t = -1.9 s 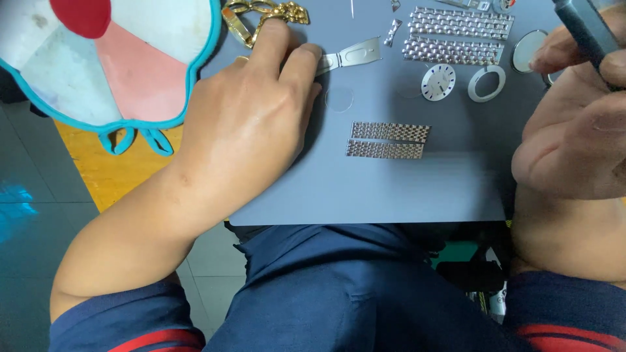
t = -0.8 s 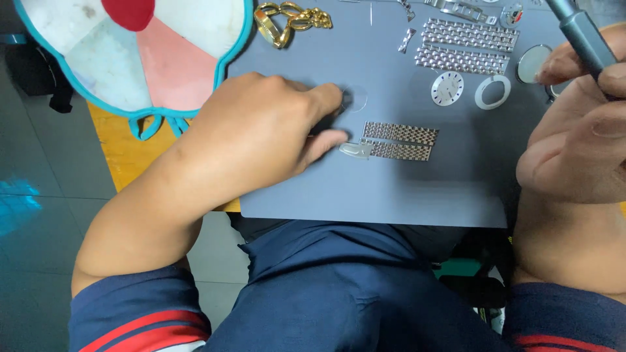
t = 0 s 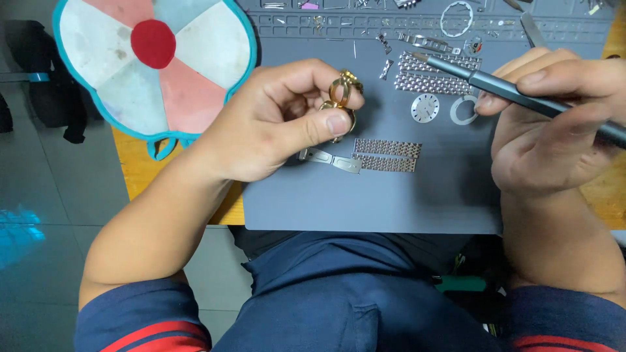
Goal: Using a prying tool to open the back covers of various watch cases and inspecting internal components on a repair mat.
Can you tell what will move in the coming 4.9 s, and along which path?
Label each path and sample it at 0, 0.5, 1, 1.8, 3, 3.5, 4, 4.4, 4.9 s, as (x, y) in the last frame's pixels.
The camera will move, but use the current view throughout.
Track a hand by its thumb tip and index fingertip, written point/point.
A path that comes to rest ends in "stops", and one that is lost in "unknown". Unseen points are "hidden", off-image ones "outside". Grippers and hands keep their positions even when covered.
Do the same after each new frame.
gold bracelet watch: (339, 101) (339, 110) (320, 107) (324, 121) (320, 97) (333, 105) (340, 111) (339, 106) (335, 97)
dark gray precision screwdriver: (523, 97) (493, 116) (479, 137) (508, 126) hidden hidden outside (541, 25) (413, 178)
left hand: (345, 121)/(357, 103) (321, 119)/(362, 93) (353, 122)/(351, 114) (356, 141)/(362, 117) (343, 115)/(354, 85) (351, 130)/(363, 89) (354, 131)/(372, 100) (359, 139)/(368, 86) (364, 134)/(365, 73)
right hand: (585, 115)/(536, 87) (571, 125)/(493, 104) (523, 144)/(460, 123) (576, 120)/(480, 115) unknown

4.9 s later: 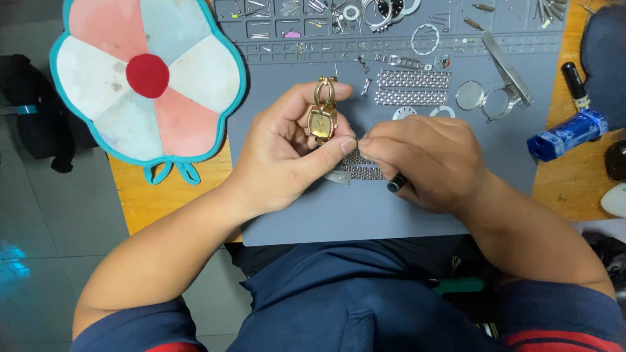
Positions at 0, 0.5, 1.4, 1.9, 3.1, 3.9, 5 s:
gold bracelet watch: (322, 112) (304, 97) (312, 99) (327, 125) (330, 123) (316, 111) (313, 113)
dark gray precision screwdriver: (398, 181) (487, 134) (458, 124) (441, 157) (444, 152) (439, 122) (428, 127)
small metal screwdriver bit: hidden (356, 119) (355, 107) (345, 122) (350, 123) (342, 110) (344, 115)
left hand: (350, 144)/(347, 90) (341, 126)/(326, 80) (333, 127)/(336, 82) (319, 128)/(359, 116) (326, 135)/(361, 116) (319, 130)/(340, 94) (319, 131)/(336, 108)
right hand: (379, 157)/(368, 143) (597, 146)/(503, 109) (498, 135)/(457, 112) (459, 179)/(442, 143) (449, 164)/(430, 143) (461, 135)/(465, 113) (423, 139)/(441, 115)

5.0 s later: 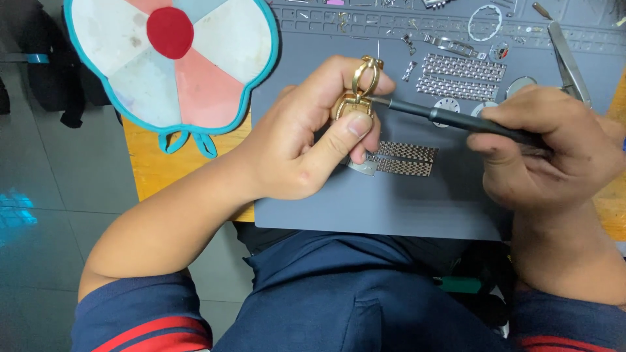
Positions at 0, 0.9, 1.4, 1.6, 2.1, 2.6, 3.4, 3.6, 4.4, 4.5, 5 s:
gold bracelet watch: (358, 95) (358, 96) (358, 91) (359, 92) (362, 98) (362, 100) (364, 104) (362, 104) (365, 105) (365, 105) (357, 100)
dark gray precision screwdriver: (476, 124) (469, 119) (468, 118) (469, 119) (471, 121) (471, 124) (465, 133) (463, 128) (463, 135) (465, 132) (470, 130)
small metal screwdriver bit: (380, 100) (380, 100) (380, 95) (381, 96) (386, 101) (387, 104) (387, 108) (389, 106) (388, 109) (392, 109) (393, 107)
left hand: (363, 117)/(384, 92) (362, 115)/(382, 86) (365, 112)/(388, 76) (367, 112)/(387, 80) (371, 117)/(391, 89) (368, 118)/(392, 90) (369, 122)/(392, 92) (368, 120)/(393, 92) (372, 124)/(398, 95) (373, 125)/(398, 92) (374, 116)/(392, 93)
right hand: (470, 137)/(494, 112) (482, 124)/(468, 120) (467, 132)/(474, 109) (479, 129)/(472, 120) (470, 138)/(481, 105) (460, 135)/(476, 120) (453, 138)/(459, 127) (457, 134)/(459, 124) (427, 150)/(446, 124) (440, 136)/(448, 123) (445, 136)/(459, 121)

